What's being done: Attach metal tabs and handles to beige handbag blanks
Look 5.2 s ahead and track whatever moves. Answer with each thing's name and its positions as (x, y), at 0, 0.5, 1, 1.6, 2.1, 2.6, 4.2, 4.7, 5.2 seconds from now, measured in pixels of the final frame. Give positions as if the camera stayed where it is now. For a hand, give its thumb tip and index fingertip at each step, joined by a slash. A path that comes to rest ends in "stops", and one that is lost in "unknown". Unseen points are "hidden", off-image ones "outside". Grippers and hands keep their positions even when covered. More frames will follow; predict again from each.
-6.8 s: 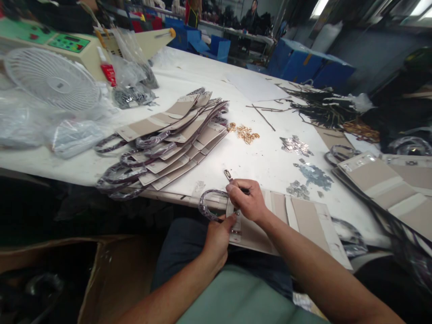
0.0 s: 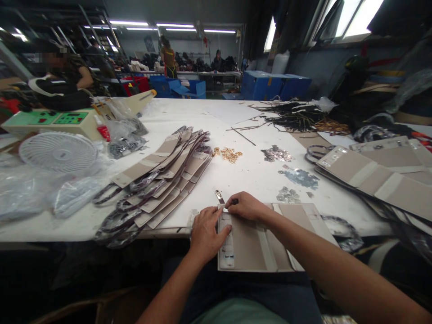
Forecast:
beige handbag blank with handles: (274, 238) (275, 238) (275, 238) (275, 239) (275, 239) (276, 238) (285, 243) stops
small dark hand tool: hidden (233, 201) (235, 200) (234, 201) (233, 203) (233, 204) (230, 187) (231, 189) (225, 195)
left hand: (227, 226)/(224, 209) (228, 227)/(225, 209) (227, 227)/(225, 209) (227, 227)/(224, 209) (226, 225)/(224, 208) (222, 211)/(221, 201) stops
right hand: (229, 209)/(226, 210) (230, 210)/(226, 209) (230, 209)/(227, 208) (229, 211)/(226, 210) (230, 209)/(227, 210) (231, 210)/(228, 209) (215, 182)/(224, 198) (217, 181)/(225, 198) (210, 192)/(220, 205)

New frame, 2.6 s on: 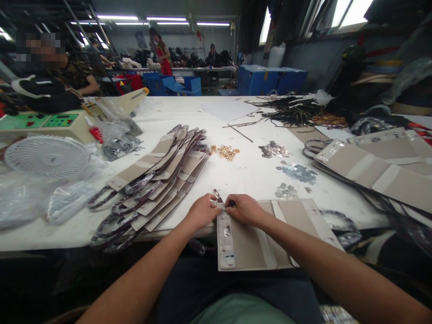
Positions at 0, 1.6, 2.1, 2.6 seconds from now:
beige handbag blank with handles: (275, 235) (289, 242) (288, 238) (290, 239)
small dark hand tool: (232, 203) (226, 187) (227, 189) (221, 195)
right hand: (230, 209)/(226, 208) (211, 183)/(221, 199) (213, 182)/(222, 199) (207, 193)/(217, 206)

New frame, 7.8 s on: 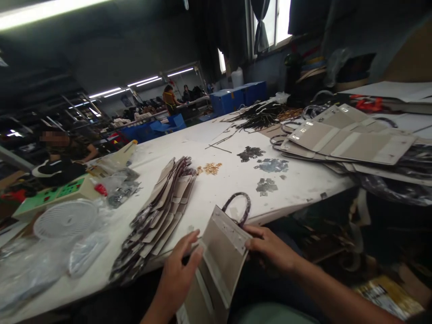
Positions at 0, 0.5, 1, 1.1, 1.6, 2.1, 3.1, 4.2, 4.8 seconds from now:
beige handbag blank with handles: (213, 270) (205, 273) (210, 261) (211, 263) (211, 261) (207, 260) (212, 235) (203, 259) (204, 261)
small dark hand tool: hidden hidden hidden hidden hidden hidden hidden (272, 180) (230, 222)
square silver metal plate: hidden hidden hidden hidden hidden hidden hidden (262, 187) (228, 230)
left hand: (202, 249)/(201, 233) (194, 243)/(213, 243) (221, 218)/(222, 219) (224, 218)/(223, 221) (224, 214)/(220, 216) (219, 235)/(217, 220) (218, 230)/(217, 212) (221, 234)/(217, 219) (222, 233)/(217, 219)
right hand: (245, 245)/(232, 237) (256, 278)/(244, 272) (245, 254)/(240, 254) (245, 255)/(241, 257) (231, 220)/(226, 215) (227, 222)/(223, 216) (229, 218)/(220, 210) (262, 185)/(265, 187) (229, 228)/(227, 231)

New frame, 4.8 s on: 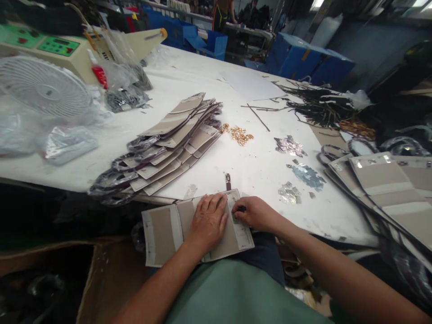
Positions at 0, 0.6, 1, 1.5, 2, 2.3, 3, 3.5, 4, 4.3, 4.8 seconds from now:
beige handbag blank with handles: (197, 229) (196, 226) (197, 227) (196, 228) (199, 229) (215, 213) (216, 209) (214, 211) (212, 213) (210, 213) (194, 233)
small dark hand tool: (241, 209) (242, 211) (243, 212) (244, 214) (265, 200) (278, 192) hidden hidden hidden (327, 194) (241, 191)
small silver metal tab: hidden hidden hidden hidden hidden hidden hidden hidden hidden (308, 167) (230, 195)
right hand: (238, 214)/(232, 215) (237, 214)/(234, 215) (237, 214)/(235, 214) (239, 215)/(237, 215) (239, 221)/(236, 212) (269, 192)/(265, 185) (312, 178)/(311, 172) (310, 175)/(307, 176) (305, 176)/(304, 175) (309, 170)/(307, 168) (236, 198)/(229, 197)

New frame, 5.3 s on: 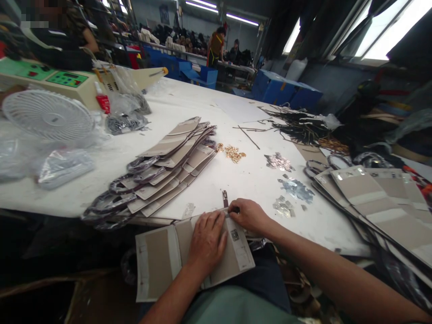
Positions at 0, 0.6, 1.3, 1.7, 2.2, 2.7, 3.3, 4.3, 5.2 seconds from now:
beige handbag blank with handles: (194, 254) (197, 251) (200, 247) (200, 254) (203, 262) (204, 260) (206, 259) (200, 258) (203, 251)
small dark hand tool: (234, 210) (261, 203) (245, 203) (250, 204) (234, 192) (236, 198) (241, 206) (247, 218) (255, 226)
small silver metal tab: (227, 212) (232, 214) (232, 209) (231, 212) hidden hidden hidden (234, 219) (234, 219)
left hand: (224, 232)/(226, 215) (226, 216)/(228, 215) (228, 216)/(229, 213) (224, 212)/(220, 212) (224, 208)/(222, 204) (226, 212)/(219, 215) (227, 211)/(220, 215) (232, 291)/(238, 247) (234, 281)/(242, 242)
right hand: (232, 214)/(228, 213) (256, 178)/(253, 182) (246, 189)/(246, 203) (236, 200)/(241, 215) (218, 191)/(229, 205) (223, 195)/(235, 209) (237, 189)/(242, 206) (245, 204)/(247, 221) (254, 207)/(258, 221)

